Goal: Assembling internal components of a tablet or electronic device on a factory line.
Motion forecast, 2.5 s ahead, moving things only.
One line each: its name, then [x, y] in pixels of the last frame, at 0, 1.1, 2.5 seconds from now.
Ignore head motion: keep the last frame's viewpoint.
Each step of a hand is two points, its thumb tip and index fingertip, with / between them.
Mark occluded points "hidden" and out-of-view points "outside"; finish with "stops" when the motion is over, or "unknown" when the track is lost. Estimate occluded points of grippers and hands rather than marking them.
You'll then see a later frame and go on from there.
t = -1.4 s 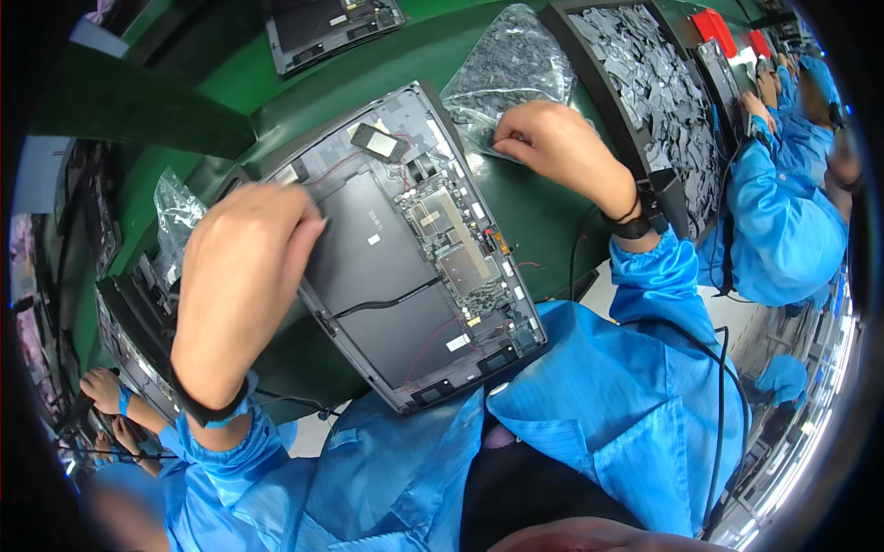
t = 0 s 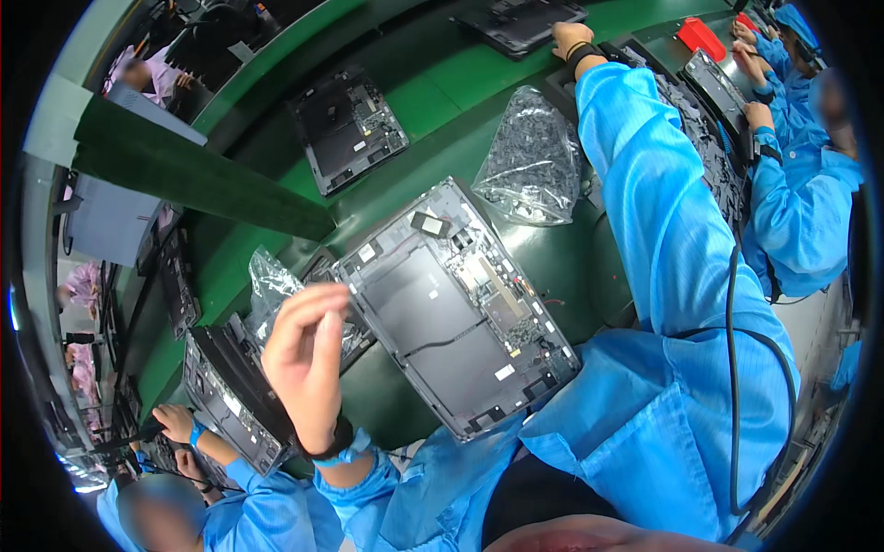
open tablet chassis with circuit board: [522, 22] [398, 147] [415, 319]
left hand: [350, 295]/[356, 282] [299, 181]/[327, 169] [400, 258]/[401, 222]
right hand: [566, 28]/[574, 26] [511, 147]/[496, 135] [496, 197]/[490, 187]

